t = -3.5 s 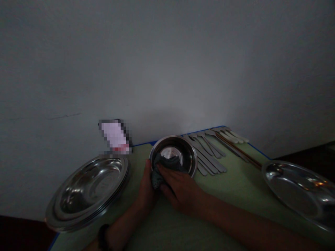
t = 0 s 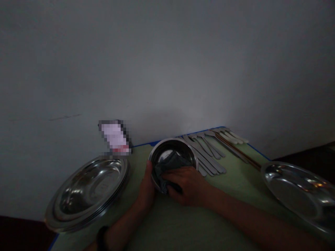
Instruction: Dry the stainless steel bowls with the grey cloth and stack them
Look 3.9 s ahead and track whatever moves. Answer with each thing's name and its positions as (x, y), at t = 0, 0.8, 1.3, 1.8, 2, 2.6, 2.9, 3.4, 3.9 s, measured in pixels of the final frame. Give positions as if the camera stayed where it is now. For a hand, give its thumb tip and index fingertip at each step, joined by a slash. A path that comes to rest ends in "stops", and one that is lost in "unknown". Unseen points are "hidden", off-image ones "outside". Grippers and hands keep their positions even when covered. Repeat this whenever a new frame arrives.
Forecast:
small stainless steel bowl: (173, 165) (173, 165) (170, 163) (172, 166) (170, 163) (172, 167) (172, 166) (173, 166) (178, 173)
grey cloth: (170, 166) (170, 165) (181, 151) (172, 165) (180, 161) (171, 163) (171, 166) (171, 167) (176, 148)
left hand: (152, 156)/(163, 159) (150, 157)/(165, 161) (150, 159)/(157, 155) (151, 162)/(155, 154) (150, 161)/(153, 152) (151, 160)/(157, 156) (152, 160)/(159, 157) (153, 160)/(158, 156) (157, 161)/(161, 154)
right hand: (167, 188)/(160, 178) (167, 188)/(160, 179) (176, 166)/(173, 160) (165, 189)/(155, 182) (178, 186)/(173, 178) (166, 187)/(160, 184) (172, 187)/(169, 182) (170, 186)/(166, 176) (181, 154)/(178, 149)

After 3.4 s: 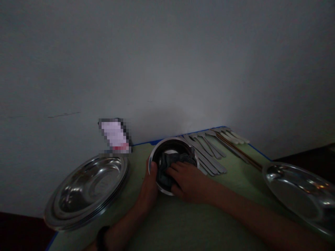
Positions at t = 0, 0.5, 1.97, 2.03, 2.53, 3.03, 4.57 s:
small stainless steel bowl: (173, 165) (178, 172) (164, 159) stops
grey cloth: (172, 166) (176, 147) (181, 162) stops
left hand: (153, 159)/(158, 155) (157, 160)/(161, 153) (158, 169)/(159, 168) (159, 169)/(159, 169) (162, 170)/(161, 167) unknown
right hand: (170, 186)/(166, 176) (182, 153)/(178, 148) (178, 154)/(176, 152) stops

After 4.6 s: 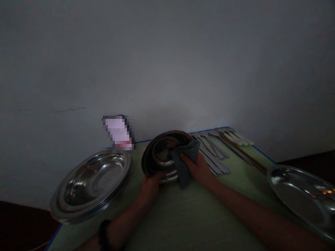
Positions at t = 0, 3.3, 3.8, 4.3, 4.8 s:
right hand: (181, 153)/(179, 150) (184, 151)/(181, 144) stops

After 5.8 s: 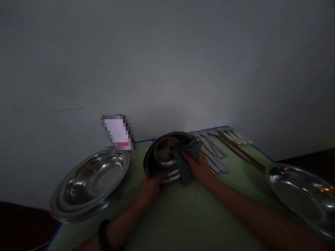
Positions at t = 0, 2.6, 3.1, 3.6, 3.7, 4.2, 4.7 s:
small stainless steel bowl: (170, 157) (177, 167) (167, 164) (170, 150) (177, 152) (179, 156) (172, 153)
grey cloth: (186, 160) (191, 147) (193, 148) (194, 144) (195, 136) (185, 154) (194, 150)
right hand: (183, 150)/(180, 145) (193, 146)/(188, 142) (188, 149)/(191, 142) (190, 141)/(194, 135) (195, 142)/(195, 137) (197, 151)/(186, 149) (192, 150)/(195, 144)

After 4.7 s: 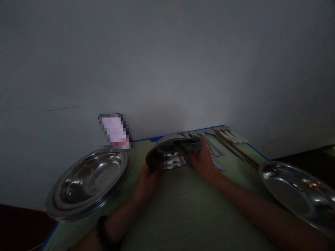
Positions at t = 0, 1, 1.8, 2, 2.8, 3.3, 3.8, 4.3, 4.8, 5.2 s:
small stainless steel bowl: (170, 151) (173, 158) (176, 156) (174, 156) (169, 156) (168, 157) (165, 155) (169, 156) (167, 154) (171, 155)
grey cloth: (191, 149) (181, 151) (183, 143) (181, 148) (183, 143) (182, 148) (186, 140) (179, 155) (189, 149) (182, 144)
right hand: (189, 149)/(192, 143) (190, 149)/(181, 147) (193, 145)/(186, 139) (193, 148)/(184, 145) (189, 147)/(185, 141) (186, 150)/(183, 144) (184, 145)/(187, 141) (189, 151)/(181, 150) (185, 151)/(189, 147) (190, 145)/(186, 142)

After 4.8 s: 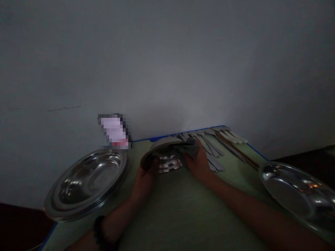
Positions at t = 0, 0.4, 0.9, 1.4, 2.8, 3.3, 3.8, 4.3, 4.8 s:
grey cloth: (188, 149) (181, 144) (186, 145) (188, 150) (173, 156) (187, 149) (182, 144) (179, 146) (184, 153)
left hand: (158, 158)/(158, 152) (160, 164)/(154, 148) (157, 157)/(157, 150) (159, 160)/(156, 152) unknown
right hand: (184, 151)/(188, 147) (189, 146)/(185, 142) (186, 151)/(186, 147) (182, 151)/(186, 147) (188, 152)/(174, 152) (185, 152)/(186, 146) (185, 150)/(182, 142) (185, 151)/(182, 145) (183, 156)/(183, 149)

